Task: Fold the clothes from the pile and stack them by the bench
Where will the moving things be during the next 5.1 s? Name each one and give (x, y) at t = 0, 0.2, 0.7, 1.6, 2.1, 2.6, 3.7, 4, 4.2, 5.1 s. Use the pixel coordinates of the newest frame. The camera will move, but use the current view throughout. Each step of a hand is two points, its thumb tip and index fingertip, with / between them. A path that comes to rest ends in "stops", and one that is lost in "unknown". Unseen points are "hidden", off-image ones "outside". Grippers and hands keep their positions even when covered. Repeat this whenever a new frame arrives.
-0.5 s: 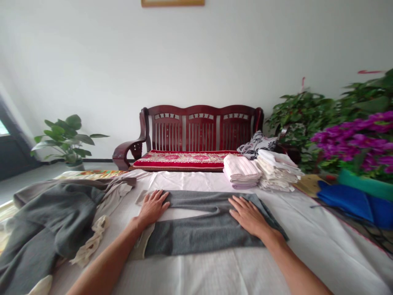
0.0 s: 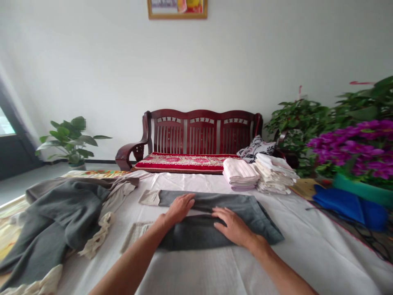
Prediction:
gray pants with cream cuffs: (208, 223) (207, 222) (210, 222) (220, 224) (221, 222) (222, 223) (217, 222) (217, 222) (216, 222) (211, 229)
left hand: (191, 201)/(193, 196) (197, 207)/(197, 198) (186, 202)/(187, 198) (209, 256)/(218, 237) (206, 253)/(218, 233) (206, 257)/(216, 242) (157, 194)/(160, 187) (153, 196)/(156, 189) (154, 192)/(154, 191) (125, 237)/(135, 236)
right hand: (218, 222)/(212, 214) (220, 227)/(215, 225) (241, 217)/(241, 205) (260, 212)/(262, 212) (262, 212)/(261, 204) (259, 209)/(255, 205) (255, 209)/(258, 205) (255, 214)/(252, 209) (255, 214)/(251, 208) (267, 214)/(263, 208)

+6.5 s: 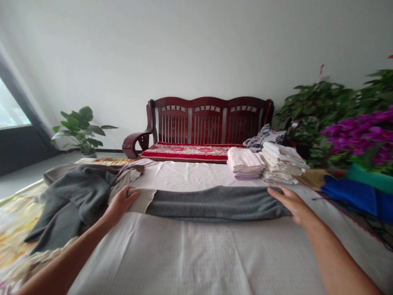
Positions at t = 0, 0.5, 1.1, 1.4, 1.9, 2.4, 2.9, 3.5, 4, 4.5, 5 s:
gray pants with cream cuffs: (210, 203) (207, 200) (206, 201) (206, 201) (208, 201) (216, 201) (207, 201) (205, 201) stops
left hand: (140, 191)/(138, 191) (165, 202)/(166, 199) (169, 209)/(173, 211) (177, 202)/(172, 211) (201, 203)/(200, 211) (211, 206)/(215, 195) (196, 199)/(200, 191) stops
right hand: (267, 187)/(264, 186) (253, 204)/(253, 204) (250, 211)/(251, 215) (251, 209)/(254, 215) (243, 196)/(242, 204) (240, 201)/(242, 190) (221, 207)/(220, 207) (215, 197)/(212, 199) (219, 204)/(211, 206) (208, 206)/(207, 206) (207, 203)/(206, 207)

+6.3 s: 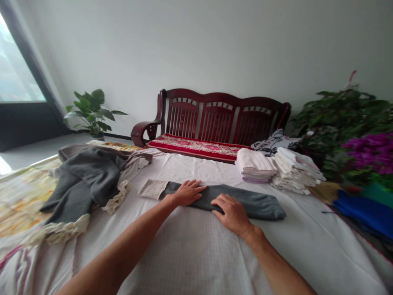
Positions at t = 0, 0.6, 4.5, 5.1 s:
gray pants with cream cuffs: (210, 198) (210, 198) (219, 204) (214, 203)
left hand: (201, 195)/(206, 187) (194, 196)/(199, 195) (153, 186)/(153, 180) (148, 185)/(148, 176)
right hand: (215, 208)/(213, 206) (221, 210)/(214, 212) (271, 198)/(271, 197) (271, 197)/(272, 198)

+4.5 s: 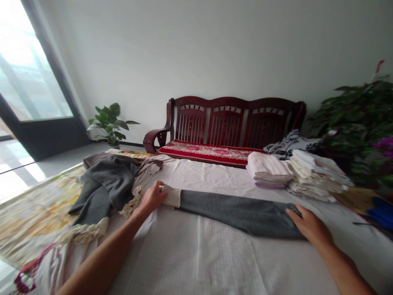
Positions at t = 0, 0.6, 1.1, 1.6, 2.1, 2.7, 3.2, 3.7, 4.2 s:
gray pants with cream cuffs: (230, 211) (226, 210) (228, 211) (226, 211) (226, 210) (223, 208) stops
left hand: (164, 191)/(164, 186) (160, 191)/(159, 182) (162, 188)/(163, 180) (187, 205)/(190, 194) (183, 202)/(184, 191) (182, 207)/(187, 205) (179, 200)/(187, 202) (172, 202)/(186, 198) (166, 204)/(179, 195)
right hand: (288, 206)/(289, 204) (288, 204)/(290, 206) (293, 202)/(294, 197) (242, 213)/(238, 200) (273, 210)/(271, 200) (233, 225)/(229, 219) (240, 218)/(229, 217) (241, 220)/(226, 221) (242, 230)/(224, 220)

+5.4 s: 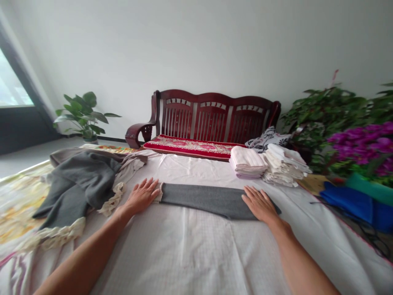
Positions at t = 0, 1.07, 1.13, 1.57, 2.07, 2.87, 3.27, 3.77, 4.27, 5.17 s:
gray pants with cream cuffs: (210, 200) (206, 199) (206, 199) (208, 199) (219, 200) (231, 201) (232, 202) (224, 199) (195, 196) (191, 196)
left hand: (158, 191)/(159, 181) (145, 185)/(143, 179) (146, 185)/(143, 179) (151, 180)/(145, 174) (194, 177)/(190, 164) (203, 187)/(204, 176) (210, 189)/(205, 191) (200, 183)/(200, 183) (165, 178)/(166, 174) (168, 182)/(165, 181)
right hand: (245, 198)/(241, 189) (224, 203)/(218, 197) (226, 203)/(220, 197) (229, 202)/(223, 196) (224, 193)/(218, 190) (250, 190)/(245, 187) (258, 195)/(264, 188) (252, 192)/(256, 192) (222, 186)/(218, 182) (208, 195)/(207, 186)

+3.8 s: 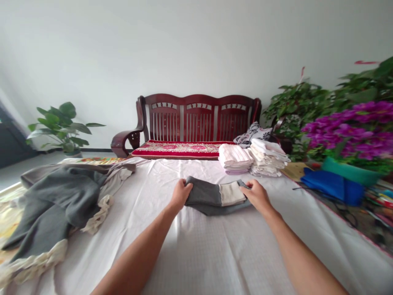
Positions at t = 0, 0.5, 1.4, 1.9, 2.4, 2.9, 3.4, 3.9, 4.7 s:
gray pants with cream cuffs: (216, 197) (186, 198) stops
left hand: (191, 184)/(191, 185) (155, 184)/(155, 180) (158, 188)/(156, 187) (175, 199)/(173, 187) (172, 199)/(169, 187) unknown
right hand: (240, 186)/(244, 185) (212, 184)/(208, 181) (200, 195)/(197, 186) stops

